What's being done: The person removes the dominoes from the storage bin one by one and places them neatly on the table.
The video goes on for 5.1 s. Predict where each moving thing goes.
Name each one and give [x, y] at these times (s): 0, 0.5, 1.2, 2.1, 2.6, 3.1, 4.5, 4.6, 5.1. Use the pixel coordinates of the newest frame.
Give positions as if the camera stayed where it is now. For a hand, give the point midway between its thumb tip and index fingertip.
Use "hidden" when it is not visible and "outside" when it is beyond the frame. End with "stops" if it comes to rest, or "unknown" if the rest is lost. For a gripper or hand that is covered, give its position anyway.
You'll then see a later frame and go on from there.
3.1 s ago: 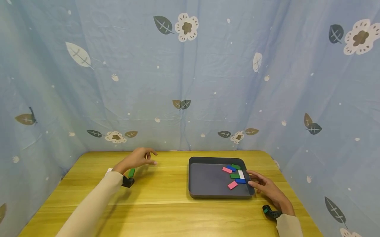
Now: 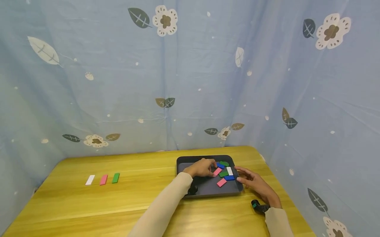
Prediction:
pink domino: [217, 171] [216, 171] [214, 174] [213, 171] [206, 164] [196, 162] [154, 163] [151, 165] [137, 169]
left hand: [215, 173] [216, 174] [214, 175] [211, 172] [205, 166] [194, 164] [153, 164] [150, 165] [135, 169]

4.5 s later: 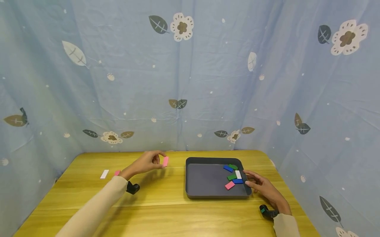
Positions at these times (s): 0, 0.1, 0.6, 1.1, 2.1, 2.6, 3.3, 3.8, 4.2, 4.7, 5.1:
pink domino: [166, 161] [162, 162] [149, 165] [141, 169] [137, 173] stops
left hand: [164, 162] [161, 163] [146, 166] [139, 169] [136, 174] [140, 166] [173, 158] [205, 161] [217, 165] [226, 166] [227, 169]

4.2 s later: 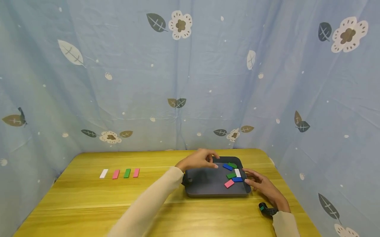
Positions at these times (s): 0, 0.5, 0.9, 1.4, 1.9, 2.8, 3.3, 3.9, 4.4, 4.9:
green domino: [231, 175] [231, 175] [231, 175] [231, 175] [232, 179] [229, 176] [224, 168] [214, 162] [202, 161] [189, 161]
left hand: [217, 164] [225, 165] [227, 168] [227, 177] [228, 180] [228, 177] [223, 169] [213, 164] [201, 162] [188, 162]

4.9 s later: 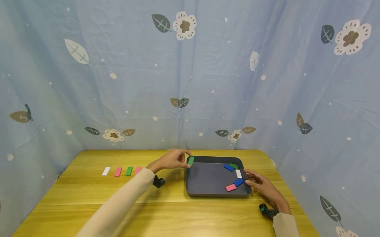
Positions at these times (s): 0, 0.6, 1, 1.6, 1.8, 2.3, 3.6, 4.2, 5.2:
green domino: [191, 161] [174, 162] [163, 164] [152, 168] [150, 169] [147, 171] stops
left hand: [189, 162] [172, 164] [162, 166] [150, 169] [148, 170] [146, 172] [177, 160] [201, 162] [226, 173]

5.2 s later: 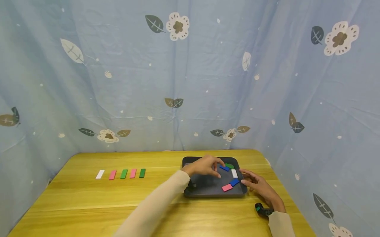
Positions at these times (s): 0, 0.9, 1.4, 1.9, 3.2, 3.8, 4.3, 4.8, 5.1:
pink domino: [227, 188] [227, 188] [228, 187] [226, 188] [219, 175] [203, 168] [184, 169] [162, 169] [147, 176]
left hand: [221, 173] [227, 183] [227, 185] [225, 188] [217, 177] [202, 169] [183, 170] [161, 170] [146, 176]

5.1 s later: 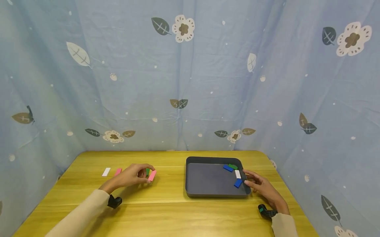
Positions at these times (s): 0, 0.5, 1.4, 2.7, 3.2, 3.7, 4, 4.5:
pink domino: [152, 176] [129, 180] [104, 187] [99, 188] stops
left hand: [151, 176] [128, 181] [103, 187] [112, 176] [140, 166] [160, 160] [171, 159] [190, 159]

